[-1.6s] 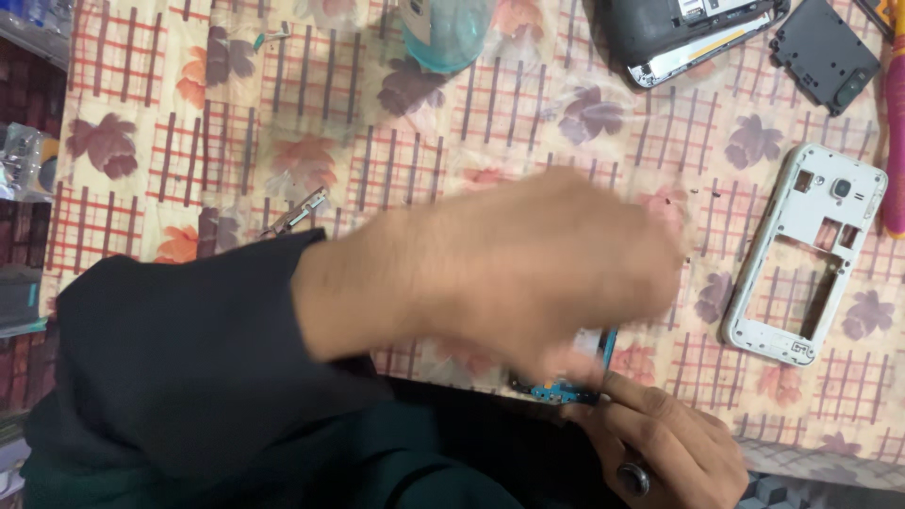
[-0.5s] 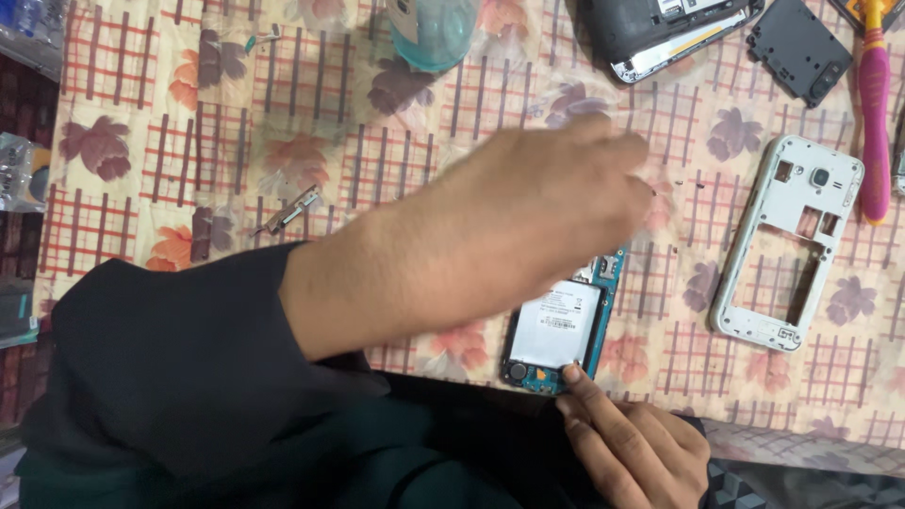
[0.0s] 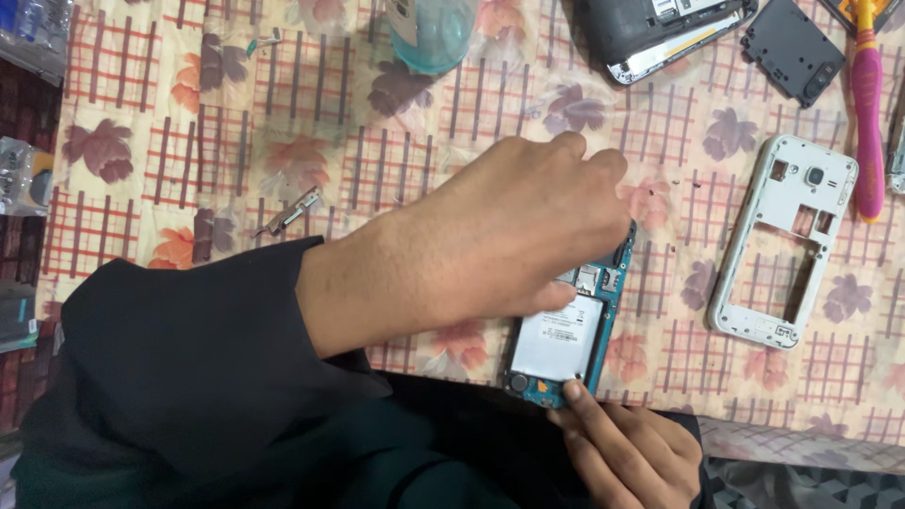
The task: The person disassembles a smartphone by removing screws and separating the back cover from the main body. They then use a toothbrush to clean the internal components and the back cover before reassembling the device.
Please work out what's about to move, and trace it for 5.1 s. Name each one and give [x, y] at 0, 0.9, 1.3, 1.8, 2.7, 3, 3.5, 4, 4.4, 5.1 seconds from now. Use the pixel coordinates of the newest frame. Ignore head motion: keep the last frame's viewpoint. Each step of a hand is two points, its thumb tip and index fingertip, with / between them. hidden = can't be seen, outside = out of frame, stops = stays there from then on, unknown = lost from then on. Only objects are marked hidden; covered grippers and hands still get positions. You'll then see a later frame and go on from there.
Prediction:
blue main circuit board: [601, 269] [626, 266] [625, 259] [627, 259] [624, 255] [648, 245] [637, 129] hidden hidden [474, 138]
thin L-shaped blue circuit board: [590, 387] [590, 387] [590, 387] [584, 355] [581, 362] [584, 400] [669, 355] [646, 355] stops
silver precision screwdriver: hidden hidden [625, 469] [590, 440] [576, 447] hidden hidden hidden [838, 117] [803, 161]
left hand: [556, 285]/[551, 228] [569, 237]/[619, 214] [568, 226]/[621, 198] [574, 225]/[630, 193] [586, 231]/[616, 203] [585, 223]/[612, 194] [609, 110]/[607, 23] [541, 144]/[525, 145] [537, 148]/[567, 111] [563, 262]/[596, 211]
right hand: [560, 407]/[588, 427] [560, 400]/[564, 389] [558, 399]/[580, 375] [555, 399]/[571, 371] [556, 389]/[576, 375] [576, 404]/[582, 404] [668, 376]/[663, 366] [774, 335]/[798, 298] [860, 154]/[866, 130] [860, 130]/[898, 100]

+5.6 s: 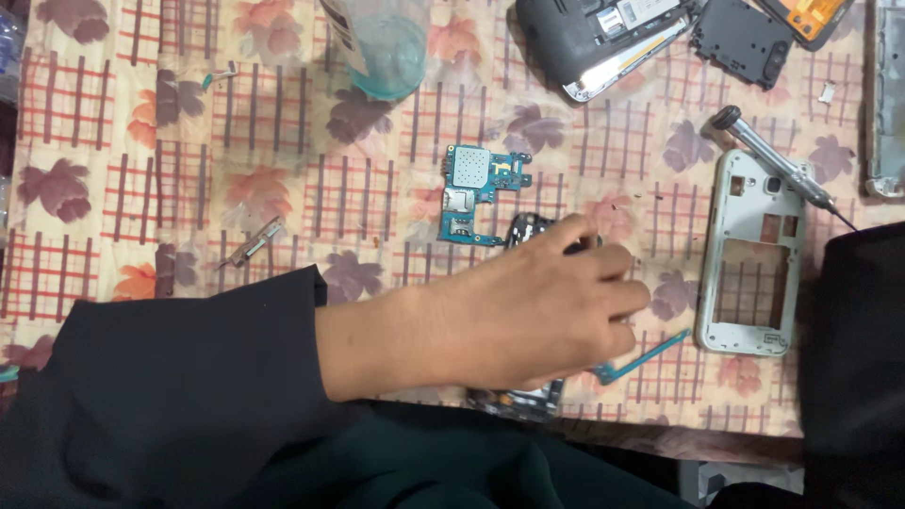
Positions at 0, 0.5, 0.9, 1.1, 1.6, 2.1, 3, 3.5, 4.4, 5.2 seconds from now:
thin L-shaped blue circuit board: [622, 369] [614, 246] [618, 251] [599, 317] [596, 282] [659, 282] [653, 163] [647, 44] [661, 115] [626, 320]
pink and yellow toothbrush: [793, 138] [746, 256] [738, 263] [748, 244] [800, 282] [749, 337] [721, 113] [776, 107] [600, 344] [841, 230]
opened black smartphone body: [526, 314] [485, 287] [497, 293] [493, 290] [484, 286] stops
left hand: [583, 340]/[575, 331] [557, 315]/[536, 318] [555, 331]/[560, 309] [549, 325]/[550, 287] [544, 313]/[513, 307] [559, 291]/[529, 302] [496, 84]/[482, 123] [578, 128]/[559, 128] [561, 140]/[561, 143] [575, 375]/[545, 349]
right hand: [814, 230]/[800, 206] [762, 296]/[759, 280] [757, 290]/[758, 285] [771, 312]/[764, 301] [795, 318]/[772, 307] [686, 348]/[672, 307] [680, 189]/[686, 173] [715, 195]/[691, 190] [587, 349]/[563, 277] [768, 323]/[732, 302]

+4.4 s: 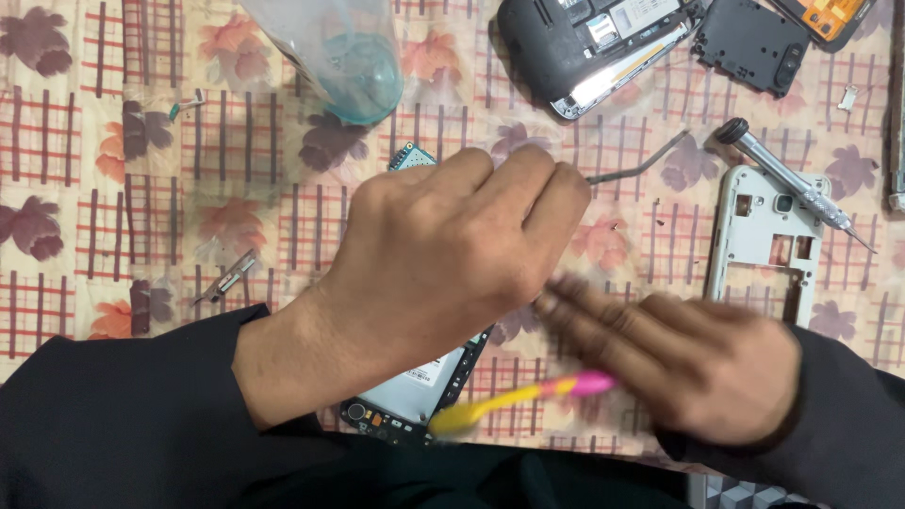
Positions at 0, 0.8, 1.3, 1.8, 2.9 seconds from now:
thin L-shaped blue circuit board: [633, 171] [613, 374] [603, 345] [649, 342] [603, 360]
pink and yellow toothbrush: [591, 383] [862, 303] [726, 378] [719, 373] [818, 372]
left hand: [538, 178]/[538, 181] [563, 419]/[530, 392] [560, 400]/[546, 381] [582, 403]/[565, 382] [531, 346]/[504, 355]
right hand: [580, 384]/[553, 309] [783, 345]/[745, 322] [709, 361]/[679, 333] [717, 343]/[689, 304] [825, 373]/[773, 343]

